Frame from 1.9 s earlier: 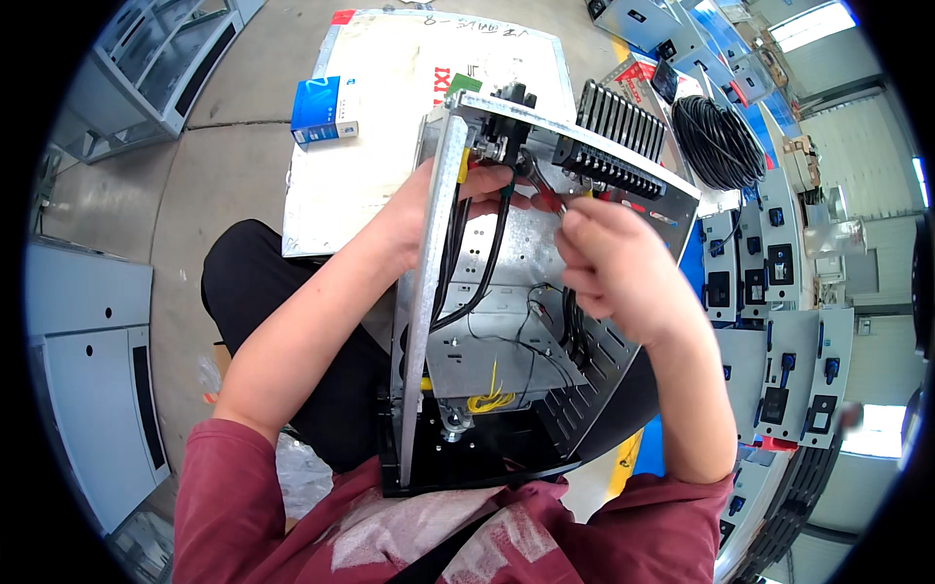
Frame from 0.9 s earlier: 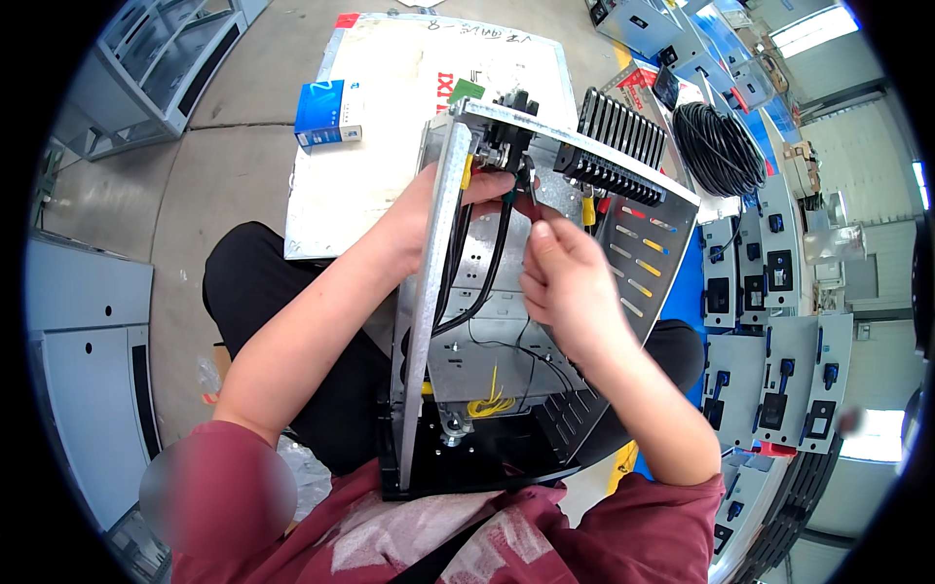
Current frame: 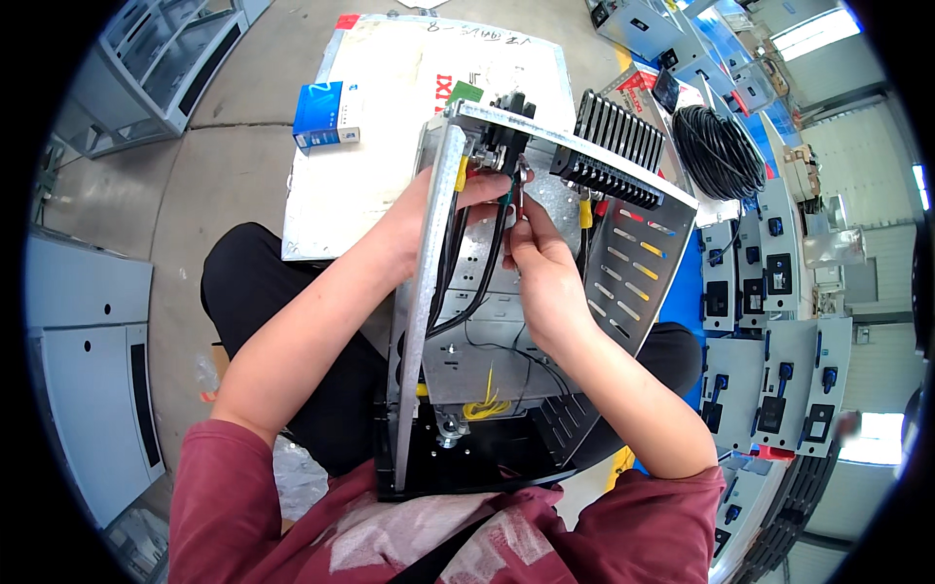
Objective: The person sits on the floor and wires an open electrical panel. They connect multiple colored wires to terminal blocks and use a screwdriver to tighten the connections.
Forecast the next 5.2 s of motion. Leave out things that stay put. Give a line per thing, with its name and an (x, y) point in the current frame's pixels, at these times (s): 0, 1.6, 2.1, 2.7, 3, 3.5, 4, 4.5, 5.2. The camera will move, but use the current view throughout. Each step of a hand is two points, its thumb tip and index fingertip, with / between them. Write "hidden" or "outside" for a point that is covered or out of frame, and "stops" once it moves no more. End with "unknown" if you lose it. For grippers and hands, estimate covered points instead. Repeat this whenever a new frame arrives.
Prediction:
open-end wrench with red tape: (520, 209) (524, 205) (538, 215) (516, 210) (516, 200) (526, 205) (529, 201) (536, 215) (532, 229)
right hand: (516, 224)/(509, 194) (516, 220)/(506, 196) (536, 230)/(536, 249) (511, 221)/(502, 197) (511, 208)/(506, 183) (520, 222)/(512, 196) (529, 213)/(528, 230) (537, 222)/(535, 253) (524, 244)/(518, 229)

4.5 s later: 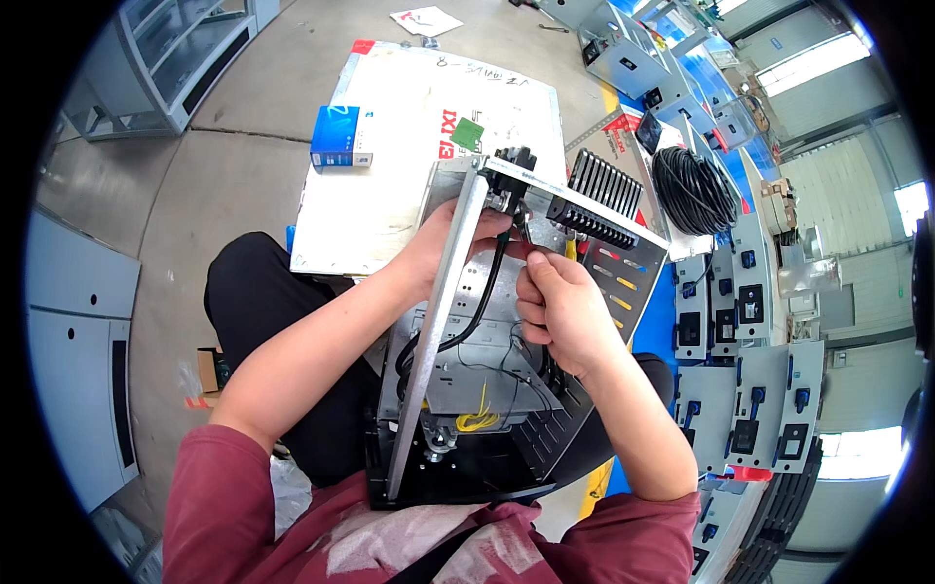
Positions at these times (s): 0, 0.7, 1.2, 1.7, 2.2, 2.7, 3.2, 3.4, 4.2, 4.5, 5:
open-end wrench with red tape: (532, 247) (525, 259) (518, 248) (522, 235) (523, 231) (529, 264) (523, 253) (516, 249) (520, 238) (533, 259) (531, 283)
left hand: (508, 218)/(516, 206) (511, 220)/(520, 208) (513, 221)/(519, 202) (516, 220)/(522, 205) (512, 227)/(520, 198) (512, 221)/(517, 208) (506, 222)/(519, 205) (504, 223)/(518, 207) (515, 227)/(525, 212) (514, 225)/(519, 230) (519, 223)/(528, 224)
right hand: (532, 253)/(528, 281) (518, 273)/(512, 259) (514, 259)/(501, 245) (519, 240)/(505, 226) (515, 233)/(499, 234) (532, 256)/(512, 263) (521, 260)/(504, 268) (515, 255)/(501, 262) (519, 235)/(502, 242) (531, 254)/(521, 253) (572, 263)/(514, 275)

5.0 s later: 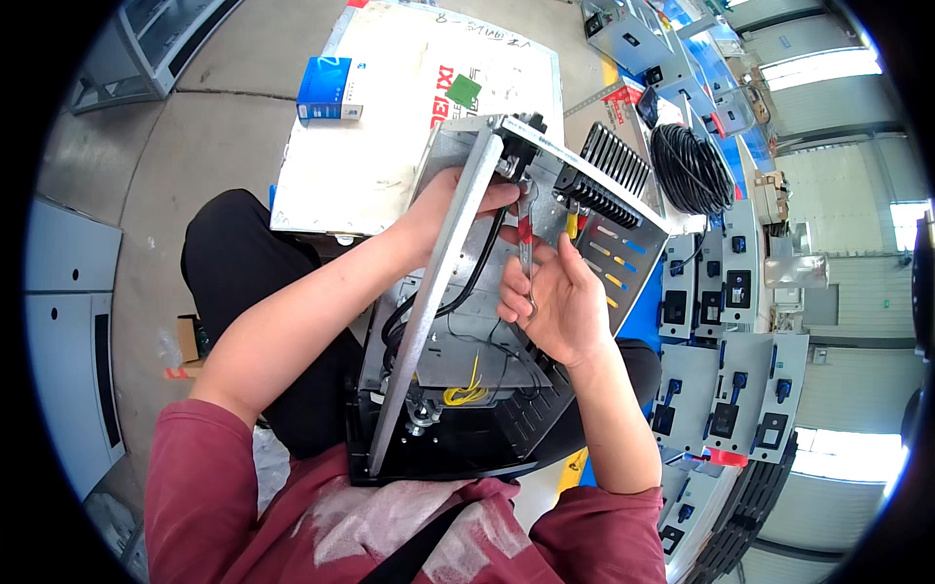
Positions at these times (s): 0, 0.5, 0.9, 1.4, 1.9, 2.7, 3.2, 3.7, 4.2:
open-end wrench with red tape: (526, 248) (520, 240) (514, 209) (524, 206) (526, 230) (529, 205) (533, 199) (525, 214) (545, 305)
right hand: (569, 229)/(509, 239) (530, 236)/(500, 231) (514, 212)/(502, 192) (521, 205)/(504, 190) (533, 215)/(518, 220) (530, 205)/(519, 185) (524, 206)/(507, 196) (522, 217)/(516, 213) (566, 288)/(520, 293)

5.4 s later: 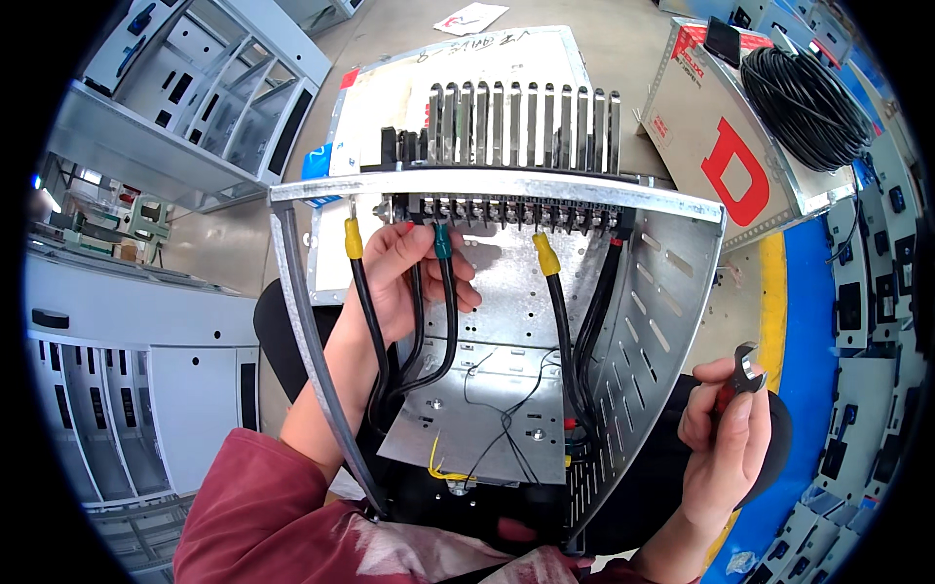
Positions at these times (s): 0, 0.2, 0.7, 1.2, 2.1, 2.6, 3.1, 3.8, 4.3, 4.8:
open metal electrical panel chassis: (497, 343) (496, 343) (492, 339) (490, 320) (494, 351) (488, 363) (467, 377) (459, 370) (451, 364) (442, 360)
open-end wrench with red tape: (733, 387) (722, 383) (712, 378) (705, 391) (761, 381) (797, 371) (476, 278) (460, 259) (361, 300) (379, 271)
left hand: (424, 233)/(454, 240) (408, 220)/(455, 243) (406, 221)/(445, 247) (419, 267)/(436, 211) (412, 210)/(424, 206) (443, 206)/(451, 194) (420, 210)/(447, 195) (437, 222)/(450, 213) (428, 197)/(452, 198) (420, 202)/(442, 193)
right hand: (751, 389)/(703, 374) (736, 387)/(691, 374) (720, 387)/(682, 376) (714, 399)/(676, 384) (713, 348)/(689, 341) (776, 385)/(768, 347) (470, 301)/(487, 264) (439, 285)/(471, 232) (364, 386)/(356, 303) (365, 247)/(369, 231)

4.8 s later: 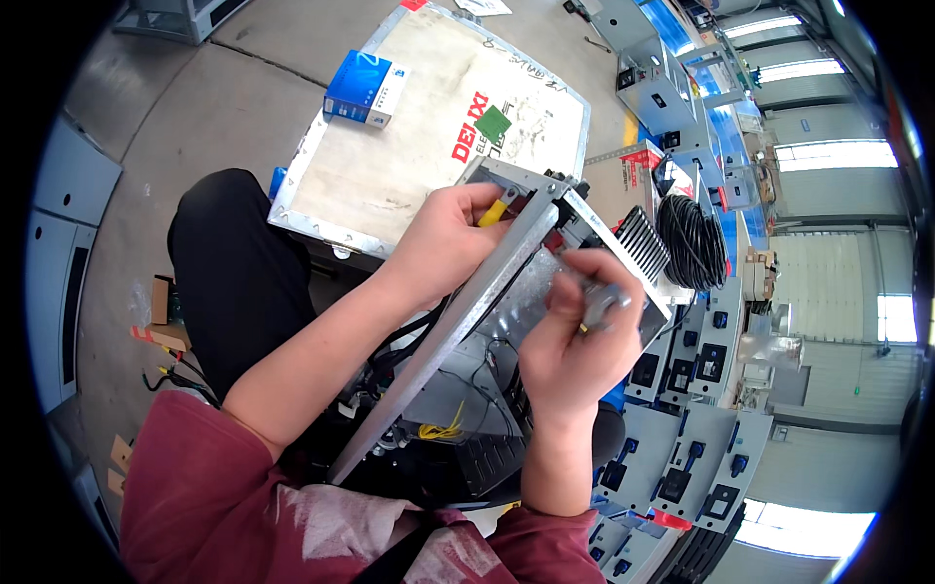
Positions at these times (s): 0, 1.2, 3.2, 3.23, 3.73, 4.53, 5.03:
open metal electrical panel chassis: (489, 340) (506, 340) (503, 339) (503, 338) (507, 338) (516, 346) (509, 345)
open-end wrench with red tape: (587, 295) (479, 314) (490, 310) (499, 308) (671, 338) (567, 389) (593, 403)
left hand: (533, 221)/(538, 219) (522, 251)/(522, 239) (524, 236)/(530, 232) (525, 235)/(531, 232) (542, 228)/(537, 236) (524, 210)/(518, 219) (516, 197)/(501, 217)
right hand: (567, 268)/(576, 260) (464, 342)/(463, 313) (476, 331)/(480, 299) (479, 331)/(483, 299) (696, 377)/(693, 374) (533, 404)/(571, 400) (577, 415)/(597, 411)

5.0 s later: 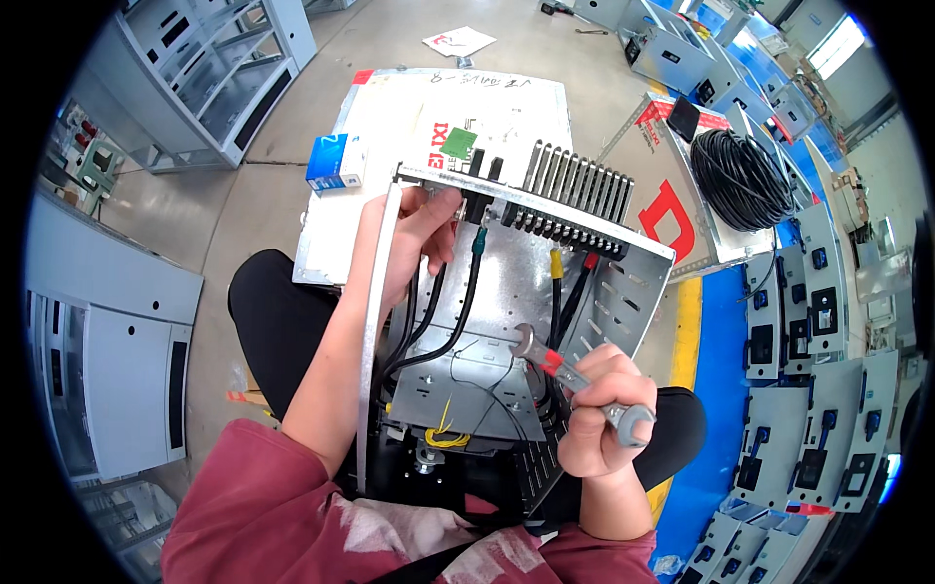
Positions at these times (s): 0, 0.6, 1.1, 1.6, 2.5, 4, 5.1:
open-end wrench with red tape: (579, 383) (575, 381) (570, 378) (570, 377) (482, 283) stops
left hand: (450, 195)/(450, 218) (449, 201)/(457, 198) (454, 199)/(468, 195) (460, 197)/(470, 205) (465, 207)/(476, 200) stops
right hand: (561, 399)/(584, 392) (564, 401)/(584, 391) (568, 409)/(585, 390) (567, 409)/(585, 390) (459, 300)/(500, 217) stops

